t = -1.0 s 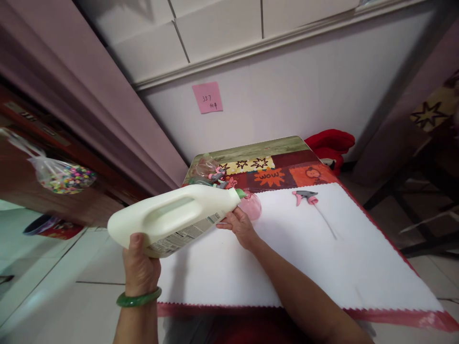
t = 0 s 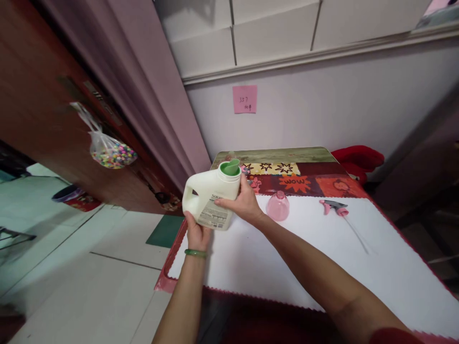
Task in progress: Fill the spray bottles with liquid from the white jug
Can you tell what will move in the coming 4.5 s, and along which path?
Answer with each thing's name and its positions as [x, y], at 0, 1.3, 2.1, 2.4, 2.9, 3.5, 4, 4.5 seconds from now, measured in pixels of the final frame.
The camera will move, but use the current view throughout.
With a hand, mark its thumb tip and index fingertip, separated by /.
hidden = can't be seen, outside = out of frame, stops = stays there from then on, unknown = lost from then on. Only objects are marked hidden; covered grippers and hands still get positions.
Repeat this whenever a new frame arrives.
pink and grey spray head with tube: [335, 206] [334, 204] [340, 192] [348, 163] [321, 146] [291, 181] [292, 183] [295, 180]
left hand: [186, 209]/[201, 201] [272, 220]/[260, 210] [287, 215]/[269, 200] [287, 218]/[270, 201] [288, 219]/[272, 202] [289, 219]/[272, 201] [290, 220]/[275, 201] [289, 222]/[276, 203]
right hand: [216, 203]/[229, 175] [342, 207]/[349, 217] [334, 191]/[340, 193] [333, 167]/[331, 170] [309, 153]/[308, 151] [285, 189]/[282, 185] [286, 192]/[285, 190] [288, 188]/[286, 187]

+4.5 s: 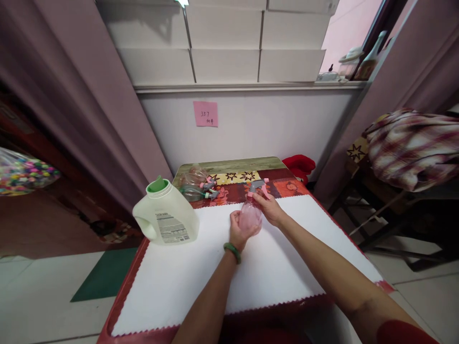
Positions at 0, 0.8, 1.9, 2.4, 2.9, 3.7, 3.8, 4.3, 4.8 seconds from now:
pink translucent bottle: [250, 220] [246, 232] [248, 234] stops
pink and grey spray head with tube: [257, 186] [262, 199] [266, 202] [268, 203] [266, 201] [264, 199] [266, 200] [274, 195] [267, 201]
left hand: [257, 226]/[244, 210] [233, 225]/[257, 230] [236, 225]/[259, 232] [240, 225]/[264, 235] stops
right hand: [253, 194]/[251, 193] [255, 209]/[251, 204] [259, 211]/[253, 207] [260, 212]/[254, 206] [261, 209]/[252, 208] [259, 210]/[253, 203] [261, 209]/[255, 203] [263, 204]/[263, 199] [262, 209]/[260, 204]

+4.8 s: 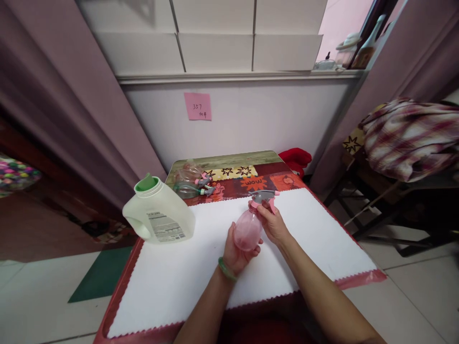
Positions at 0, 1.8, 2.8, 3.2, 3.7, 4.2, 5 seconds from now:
pink translucent bottle: [247, 230] [251, 234] [251, 235] [257, 235] [261, 241] [257, 237] [257, 233]
pink and grey spray head with tube: [263, 197] hidden [283, 192] [284, 190] [285, 189] [280, 188] [285, 189]
left hand: [236, 222]/[258, 229] [235, 228]/[253, 225] [256, 245]/[245, 224] [250, 239]/[259, 229] [242, 231]/[277, 245] [246, 235]/[264, 236] [245, 237]/[238, 220]

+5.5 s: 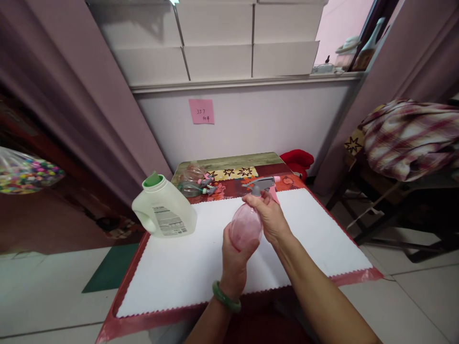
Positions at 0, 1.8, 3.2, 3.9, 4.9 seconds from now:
pink translucent bottle: [245, 226] [243, 229] [246, 224] [246, 237] [244, 237]
pink and grey spray head with tube: [263, 184] [256, 181] [265, 188] hidden [257, 198]
left hand: [256, 237]/[240, 221] [235, 224]/[239, 209] [255, 236]/[243, 219] [226, 221]/[261, 231] [234, 224]/[259, 236]
right hand: [247, 196]/[255, 192] [252, 193]/[246, 197] [251, 195]/[249, 197] unknown

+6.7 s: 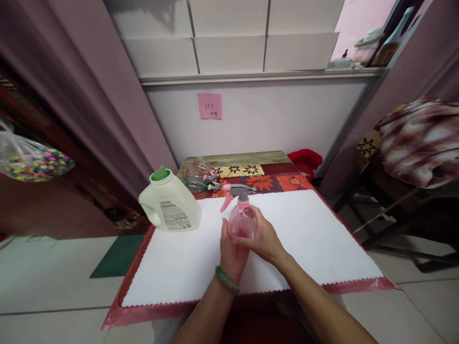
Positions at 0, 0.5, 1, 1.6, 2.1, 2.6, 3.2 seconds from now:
pink translucent bottle: [242, 223] [246, 219] [292, 177] stops
pink and grey spray head with tube: [237, 191] [251, 191] [295, 157] stops
green translucent spray bottle: [195, 184] [195, 184] [195, 184] [195, 184] [195, 184] [195, 186] [218, 179]
left hand: [229, 217]/[242, 210] [233, 213]/[242, 213] [243, 221]/[233, 208] [242, 220]/[233, 208] [245, 223]/[234, 210] [246, 225]/[235, 211] [243, 222]/[232, 209]
right hand: [234, 241]/[244, 207] [239, 234]/[248, 213] [285, 180]/[298, 172] [287, 177]/[300, 168] [260, 187]/[263, 183] [208, 192]/[211, 188] [233, 187]/[235, 185]

